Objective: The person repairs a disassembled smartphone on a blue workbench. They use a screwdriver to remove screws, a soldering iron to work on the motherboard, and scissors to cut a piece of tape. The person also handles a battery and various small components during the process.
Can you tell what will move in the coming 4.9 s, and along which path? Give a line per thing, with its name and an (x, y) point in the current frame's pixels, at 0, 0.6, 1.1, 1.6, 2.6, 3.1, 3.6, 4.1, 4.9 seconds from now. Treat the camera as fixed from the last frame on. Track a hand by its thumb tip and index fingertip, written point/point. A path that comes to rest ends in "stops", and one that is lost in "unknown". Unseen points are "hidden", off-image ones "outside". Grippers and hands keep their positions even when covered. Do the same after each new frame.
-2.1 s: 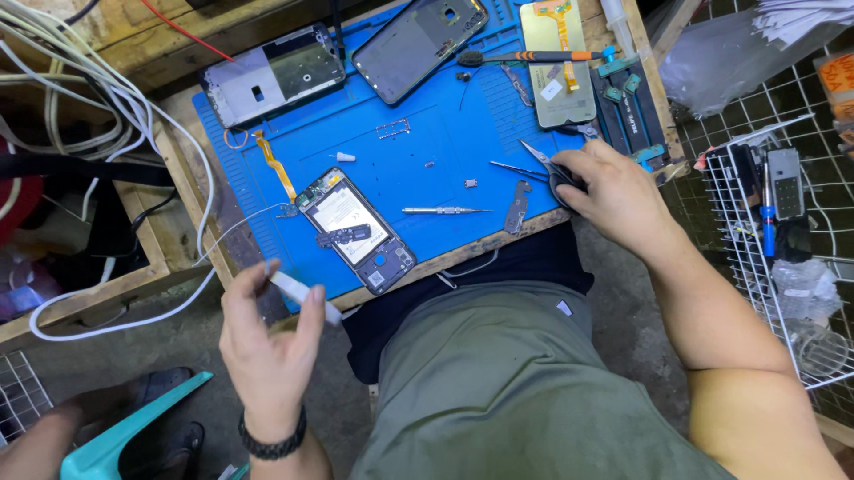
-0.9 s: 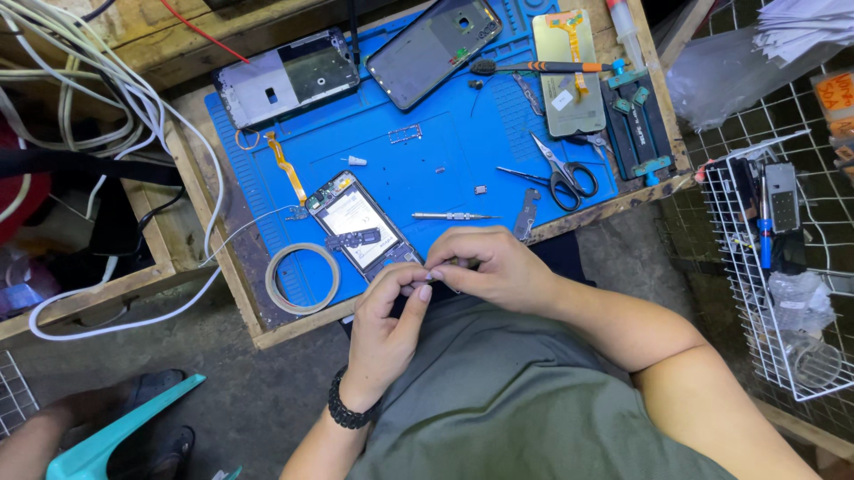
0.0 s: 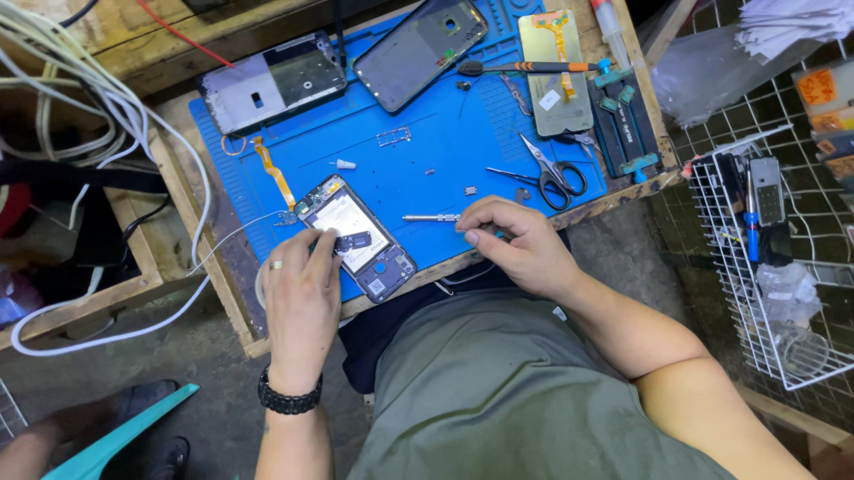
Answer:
small black phone speaker module: (347, 243) (353, 251) (398, 264) (400, 262) (403, 259) (399, 261) (404, 262) (411, 263) (416, 260)
small white piece of tape: (470, 191) (470, 191) (470, 191) (470, 191) (470, 191) (470, 191) (470, 191) (457, 175) (468, 193)
left hand: (337, 259)/(331, 232) (356, 258)/(350, 241) (402, 268)/(409, 246) (407, 265)/(412, 245) (403, 271)/(408, 247) (400, 273)/(400, 247) (405, 271)/(407, 249) (411, 274)/(413, 249) (418, 269)/(420, 246)
right hand: (473, 236)/(466, 232) (444, 250)/(432, 247) (422, 254)/(418, 252) (426, 258)/(423, 254) (510, 215)/(504, 211) (535, 211)/(532, 206) (498, 207)/(497, 188) (468, 200)/(459, 178) (441, 256)/(436, 254)

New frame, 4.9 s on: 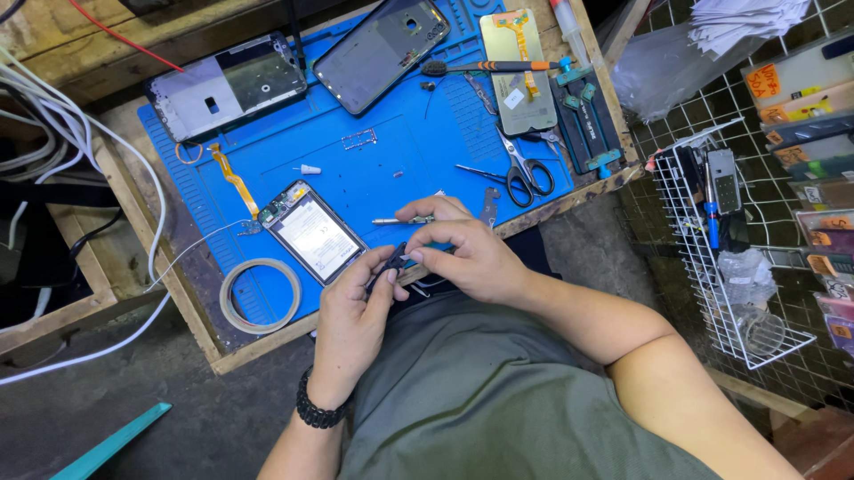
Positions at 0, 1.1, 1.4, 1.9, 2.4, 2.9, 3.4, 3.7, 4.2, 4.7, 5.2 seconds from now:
left hand: (392, 273)/(393, 249) (396, 272)/(400, 252) (399, 273)/(402, 252) (401, 275)/(405, 254) (399, 276)/(405, 255) (395, 275)/(401, 256) (399, 270)/(398, 266) (399, 268)/(397, 268) (385, 271)/(390, 258) (390, 271)/(392, 253) (397, 272)/(399, 256)
right hand: (414, 259)/(410, 257) (415, 259)/(416, 255) (414, 258)/(417, 255) (416, 262)/(419, 255) (416, 260)/(421, 253) (424, 259)/(418, 245) (418, 271)/(409, 257) (420, 269)/(410, 257) (445, 216)/(435, 191) (409, 268)/(401, 253) (410, 272)/(411, 260)

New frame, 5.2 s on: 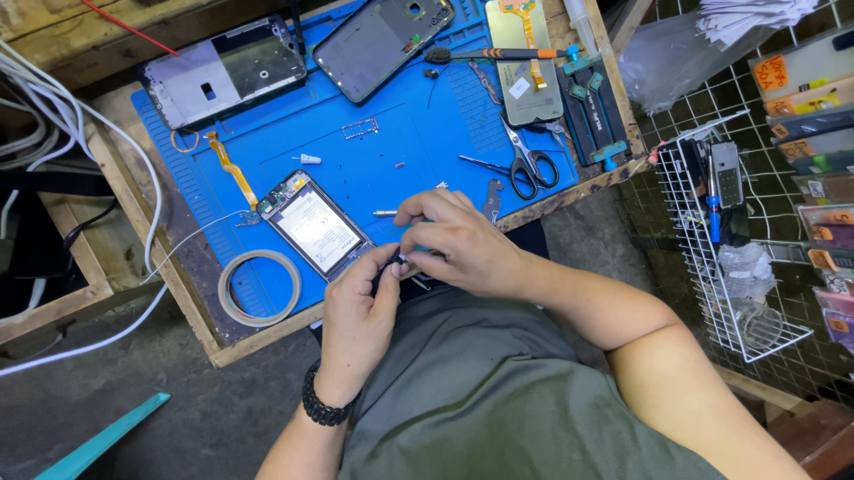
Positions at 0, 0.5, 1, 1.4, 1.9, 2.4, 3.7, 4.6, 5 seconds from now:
small white piece of tape: (442, 185) (442, 185) (442, 185) (442, 185) (442, 185) (442, 185) (442, 186) (401, 253) hidden
right hand: (411, 264)/(412, 252) (412, 266)/(412, 250) (414, 261)/(417, 248) (422, 254)/(428, 244) (417, 254)/(425, 245) (412, 256)/(419, 245) (451, 202)/(449, 188) (419, 262)/(412, 249) (424, 271)/(406, 256)

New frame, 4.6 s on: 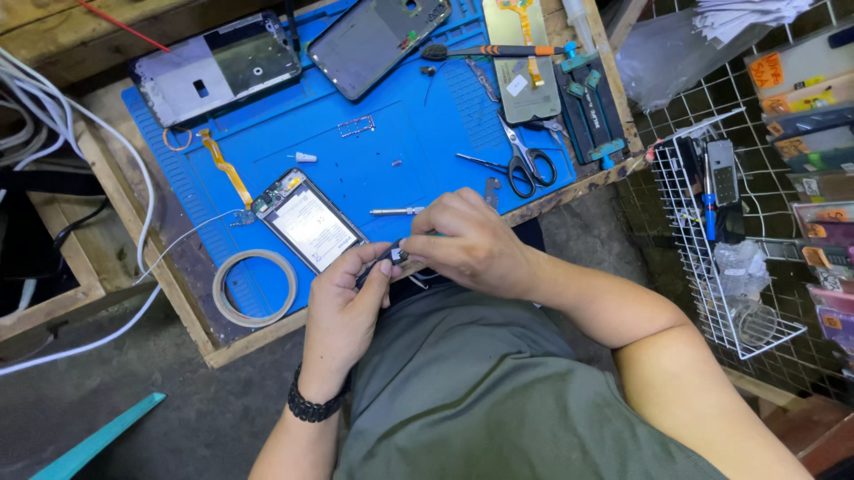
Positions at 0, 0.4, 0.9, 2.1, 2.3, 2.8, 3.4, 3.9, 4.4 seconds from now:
small black phone speaker module: (386, 259) (385, 264) (389, 265) (395, 270) (393, 267) (393, 263) (371, 247) (361, 263) (364, 261)
left hand: (388, 263)/(394, 246) (393, 265)/(402, 251) (400, 265)/(406, 252) (409, 269)/(410, 264) (407, 263)/(407, 256) (400, 261)/(402, 258) (335, 260)/(324, 242) (377, 260)/(371, 248) (373, 262)/(374, 244)
right hand: (416, 261)/(409, 248) (421, 270)/(403, 255) (424, 275)/(407, 251) (418, 265)/(414, 257) (415, 260)/(411, 252) (416, 253)/(403, 245) (406, 233)/(394, 226) (393, 248)/(377, 241) (400, 259)/(375, 236)

